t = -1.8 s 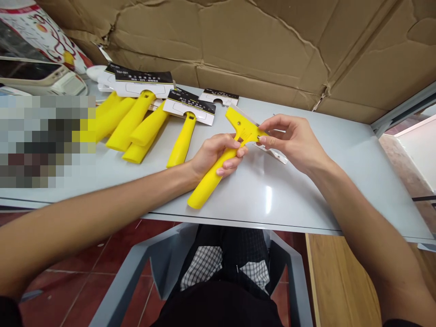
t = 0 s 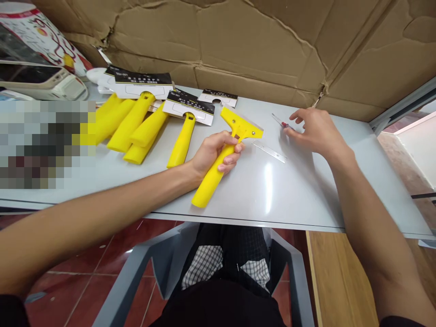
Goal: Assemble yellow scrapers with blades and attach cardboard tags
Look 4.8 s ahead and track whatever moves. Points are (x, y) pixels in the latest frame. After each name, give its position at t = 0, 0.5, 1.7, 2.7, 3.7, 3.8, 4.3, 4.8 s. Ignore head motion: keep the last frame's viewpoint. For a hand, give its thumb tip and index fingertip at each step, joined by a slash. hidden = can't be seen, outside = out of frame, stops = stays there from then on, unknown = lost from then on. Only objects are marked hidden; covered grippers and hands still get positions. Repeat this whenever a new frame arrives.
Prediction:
screwdriver with clear purple handle: (286, 127) (279, 126) (270, 135) (278, 124) (274, 126) stops
right hand: (285, 131)/(287, 123) (282, 133)/(278, 129) (273, 144)/(262, 138) (270, 122)/(276, 127) (273, 126)/(268, 131) (272, 125)/(265, 132) (266, 127)/(263, 136) (271, 124)/(271, 127)

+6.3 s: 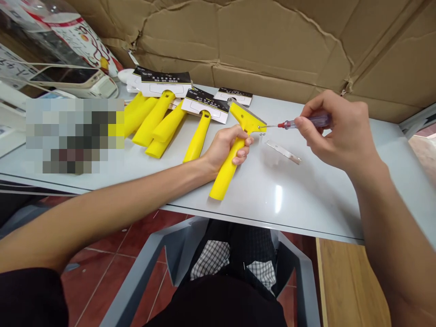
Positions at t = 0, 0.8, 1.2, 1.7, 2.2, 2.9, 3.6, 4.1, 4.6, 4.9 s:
right hand: (295, 119)/(305, 123) (298, 123)/(301, 122) (299, 136)/(298, 121) (297, 131)/(305, 120) (299, 133)/(307, 119) (303, 111)/(310, 122) (296, 124)/(297, 120) (296, 122)/(293, 125) (292, 127)/(286, 129) (292, 129)/(286, 128)

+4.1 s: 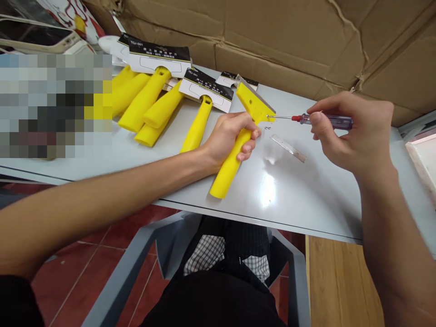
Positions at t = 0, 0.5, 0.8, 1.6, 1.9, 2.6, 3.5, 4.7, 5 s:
left hand: (262, 122)/(248, 124) (261, 126)/(250, 123) (262, 126)/(251, 123) (261, 131)/(254, 125) (261, 132)/(251, 126) (259, 132)/(250, 128) (259, 131)/(249, 127) (259, 129)/(253, 133) (259, 130)/(252, 134)
right hand: (311, 117)/(307, 120) (306, 123)/(299, 124) (305, 124)/(301, 123) (314, 123)/(310, 120) (314, 123)/(309, 122) (311, 123)/(309, 114) (311, 121)/(309, 120) (305, 120)/(317, 126) (305, 119)/(316, 126)

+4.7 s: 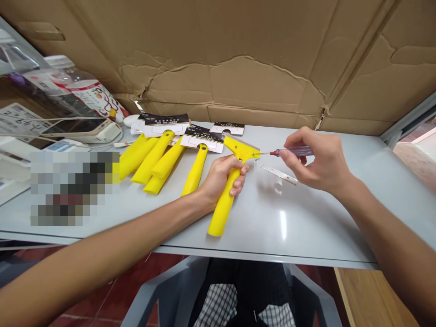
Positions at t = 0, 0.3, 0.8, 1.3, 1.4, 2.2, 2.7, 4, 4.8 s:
yellow scraper: (231, 182) (231, 181) (231, 182) (231, 182) (230, 181) (231, 181) (230, 180) (230, 175) (254, 175)
screwdriver with clear purple handle: (285, 153) (285, 153) (285, 153) (284, 152) (284, 151) (282, 152) (281, 153) (294, 154) (297, 158)
left hand: (245, 164)/(241, 168) (245, 165)/(240, 169) (245, 164)/(239, 169) (245, 165)/(240, 168) (245, 164)/(240, 169) (245, 165)/(243, 169) (243, 164)/(240, 166) (237, 152)/(240, 159) (258, 154)/(250, 159)
right hand: (280, 152)/(290, 154) (279, 150)/(290, 154) (279, 150)/(290, 157) (279, 150)/(289, 156) (279, 153)/(287, 154) (275, 151)/(286, 154) (279, 154)/(278, 159) (296, 156)/(291, 154) (246, 176)/(250, 167)

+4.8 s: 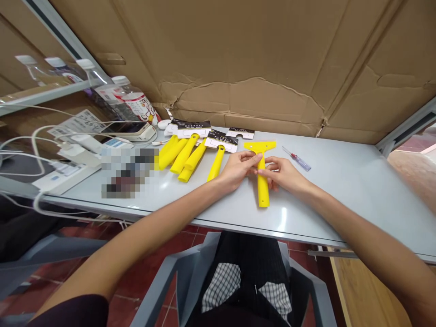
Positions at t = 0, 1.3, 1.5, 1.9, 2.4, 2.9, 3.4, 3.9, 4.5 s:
yellow scraper: (262, 171) (285, 170) (285, 171) (282, 173) (278, 178) (277, 178) (277, 179) (277, 179) (276, 175)
right hand: (255, 171)/(258, 165) (280, 171)/(279, 161) (280, 171)/(279, 161) (277, 173)/(275, 164) (272, 176)/(269, 168) (271, 177)/(268, 167) (271, 177)/(268, 167) (272, 177)/(269, 166) (269, 173)/(271, 165)

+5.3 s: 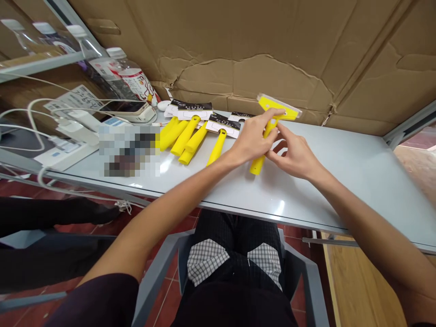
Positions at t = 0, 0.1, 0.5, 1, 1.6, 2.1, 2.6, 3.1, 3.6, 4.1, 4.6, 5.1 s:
yellow scraper: (268, 134) (262, 130) (256, 144) (255, 148) (241, 141) (244, 141) (246, 142) (245, 146) (248, 145) (262, 155) (260, 157) (260, 159)
left hand: (276, 130)/(286, 115) (271, 128)/(281, 115) (264, 136)/(275, 125) (262, 147)/(272, 133) (248, 138)/(254, 119) (250, 138)/(255, 120) (251, 141)/(256, 123) (252, 145)/(262, 131) (258, 141)/(265, 130) (270, 142)/(275, 139) (274, 147)/(274, 143) (275, 149)/(275, 145)
right hand: (265, 153)/(263, 135) (262, 154)/(258, 133) (288, 125)/(288, 126) (277, 140)/(279, 137) (265, 150)/(256, 147) (264, 152)/(251, 148) (270, 152)/(268, 157) (287, 147)/(285, 146) (287, 148)/(282, 148) (282, 137)/(280, 137) (279, 139)/(279, 140) (276, 139)/(274, 139)

